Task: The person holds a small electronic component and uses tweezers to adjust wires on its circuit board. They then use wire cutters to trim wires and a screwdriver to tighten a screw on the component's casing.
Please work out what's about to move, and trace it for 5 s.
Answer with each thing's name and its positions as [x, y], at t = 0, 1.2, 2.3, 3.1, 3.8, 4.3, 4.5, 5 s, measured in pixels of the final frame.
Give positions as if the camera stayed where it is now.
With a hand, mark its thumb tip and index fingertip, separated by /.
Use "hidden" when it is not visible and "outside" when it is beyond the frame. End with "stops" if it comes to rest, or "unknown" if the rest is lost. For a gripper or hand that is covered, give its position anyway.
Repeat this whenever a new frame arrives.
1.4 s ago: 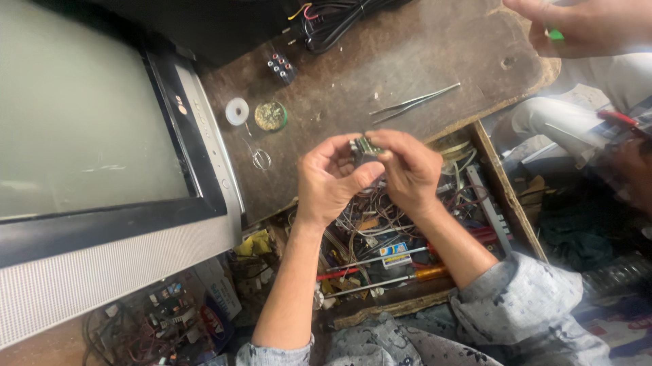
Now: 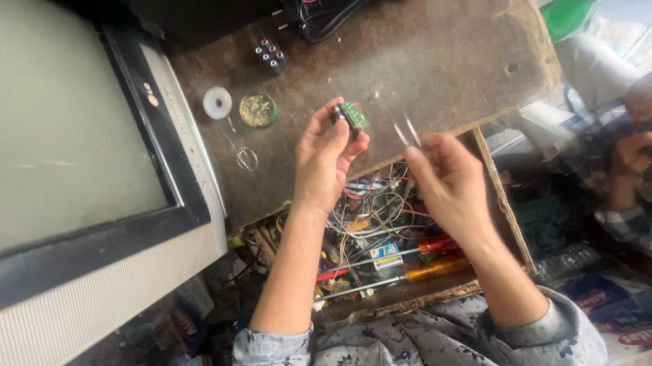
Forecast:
small green circuit board with black RCA sockets: [350, 117] [356, 121] [368, 120] [370, 123] [372, 117] [376, 118] stops
left hand: [344, 124]/[341, 102] [369, 138]/[349, 107] [381, 137]/[362, 109] [381, 139]/[354, 114] [376, 135]/[371, 108] [378, 135]/[371, 103] [379, 134]/[374, 102] [385, 132]/[364, 98]
right hand: [409, 150]/[410, 144] [404, 146]/[400, 153] [401, 143]/[390, 158] [408, 132]/[401, 151] [412, 144]/[407, 143] [406, 141]/[406, 146] [407, 138]/[405, 142] [411, 140]/[415, 140]

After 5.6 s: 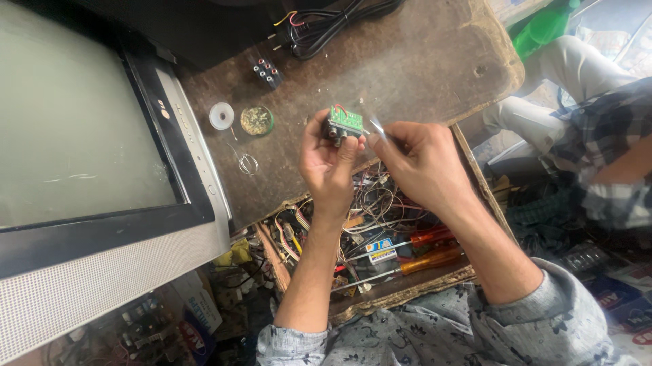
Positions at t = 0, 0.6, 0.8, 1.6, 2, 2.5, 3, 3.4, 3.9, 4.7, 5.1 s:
small green circuit board with black RCA sockets: [344, 123] [340, 122] [358, 148] [337, 116] [338, 117] [343, 116] [346, 117] [341, 113] [351, 111] [379, 130] [370, 133]
metal tweezers: [379, 131] [375, 127] [471, 49] [374, 128] [376, 128] [379, 128] [381, 127] [377, 121] [383, 118] [426, 140] [414, 152]
left hand: [353, 138]/[333, 112] [350, 138]/[328, 112] [369, 163]/[349, 134] [336, 128]/[337, 108] [342, 130]/[336, 102] [344, 131]/[338, 103] [348, 130]/[343, 104] [348, 128]/[330, 96] [362, 124]/[342, 102] [383, 144]/[366, 126] [383, 149]/[355, 105]
right hand: [375, 139]/[377, 140] [371, 137]/[374, 145] [453, 55]/[444, 69] [373, 140]/[373, 140] [372, 139]/[372, 140] [377, 137]/[375, 140] [382, 137]/[378, 140] [376, 133]/[380, 137] [381, 122]/[390, 126] [409, 147]/[415, 132] [406, 163]/[409, 155]

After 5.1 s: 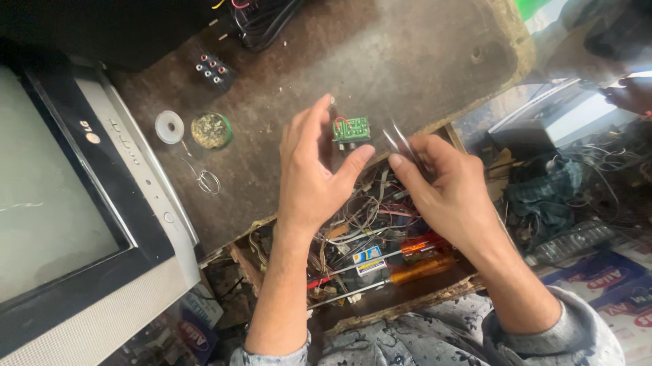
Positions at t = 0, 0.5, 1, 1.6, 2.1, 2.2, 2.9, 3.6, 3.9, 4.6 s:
metal tweezers: [404, 148] [381, 146] [377, 145] [377, 146] [376, 141] [376, 141] [374, 144] [373, 145] [373, 141] [372, 138]
left hand: [367, 150]/[329, 101] [361, 147]/[347, 126] [361, 151]/[351, 128] [357, 149]/[351, 125] [361, 145]/[353, 122] [361, 143]/[352, 120] [358, 146]/[351, 125] [358, 147]/[350, 124] stops
right hand: [396, 163]/[399, 152] [382, 155]/[380, 157] [382, 156]/[381, 157] [384, 154]/[382, 144] [381, 153]/[378, 157] [379, 153]/[373, 155] [377, 156]/[370, 159] [377, 154]/[374, 149] [375, 153]/[368, 152] [373, 150]/[365, 148]

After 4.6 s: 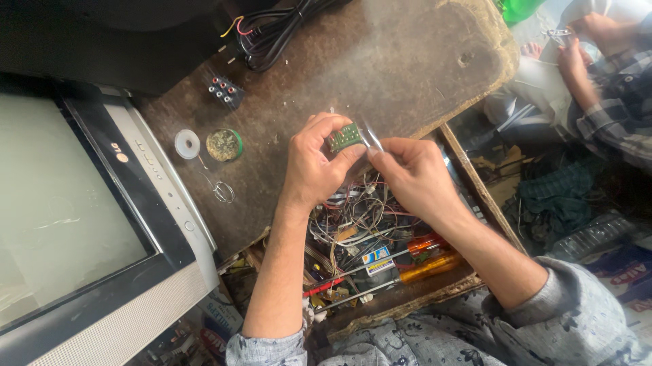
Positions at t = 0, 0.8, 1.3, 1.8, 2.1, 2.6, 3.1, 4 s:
small green circuit board with black RCA sockets: [344, 137] [348, 139] [332, 131] [327, 130] [333, 120] [347, 126] stops
metal tweezers: [373, 142] [381, 102] hidden hidden hidden [423, 147] [404, 172] [308, 172]
left hand: [360, 146]/[352, 126] [363, 144]/[351, 124] [348, 148]/[341, 123] [338, 145]/[333, 116] [327, 132]/[316, 103] [361, 125]/[328, 103] [359, 177]/[360, 182] [297, 218]/[309, 240]
right hand: [373, 153]/[366, 152] [376, 109]/[373, 126] unknown

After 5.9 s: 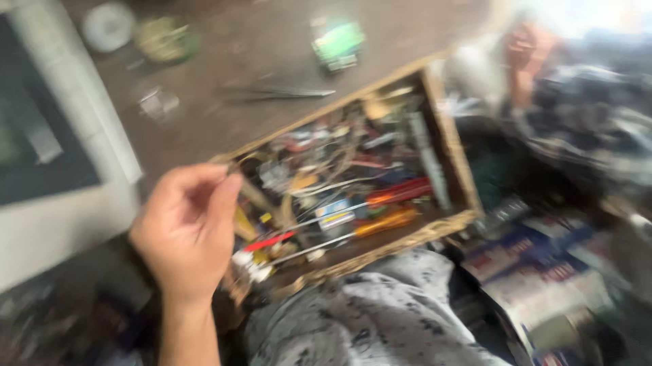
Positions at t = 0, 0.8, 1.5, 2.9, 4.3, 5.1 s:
small green circuit board with black RCA sockets: [338, 45] [338, 45] [338, 45] [290, 31] [287, 9] [283, 5]
wire cutters with red and yellow handles: hidden [517, 37] hidden [375, 68] [357, 64] [347, 55]
left hand: [233, 179]/[222, 181] [212, 184]/[195, 209] [352, 82]/[272, 26] [301, 55]/[276, 19] [300, 49]/outside [297, 41]/outside
right hand: [593, 91]/[599, 103] [500, 47]/[538, 31] unknown

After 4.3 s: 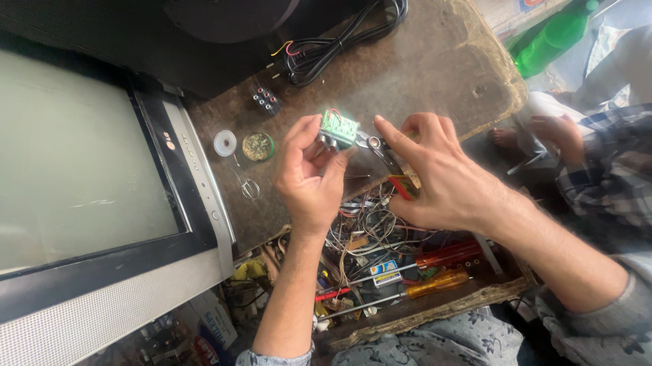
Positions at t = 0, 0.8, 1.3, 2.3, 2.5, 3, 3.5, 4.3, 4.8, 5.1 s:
small green circuit board with black RCA sockets: [337, 130] [336, 127] [326, 140] [337, 168] [345, 174] [364, 151] [375, 149] [338, 149] [341, 150] [346, 143]
wire cutters with red and yellow handles: [391, 160] [383, 155] [413, 156] [394, 263] stops
left hand: [350, 149]/[322, 121] [348, 144]/[319, 117] [339, 152]/[322, 127] [340, 178]/[334, 158] [354, 185]/[346, 162] [379, 163]/[368, 145] [385, 162]/[374, 149] [342, 162]/[335, 135] [347, 168]/[333, 133] [355, 159]/[343, 129]
right hand: [398, 201]/[384, 117] [398, 184]/[382, 125] [430, 177]/[421, 129] [369, 173]/[369, 154] [371, 178]/[368, 163] [391, 163]/[403, 150] [420, 137]/[422, 127] [406, 210]/[421, 215] [373, 166]/[372, 152] [376, 156]/[371, 139]

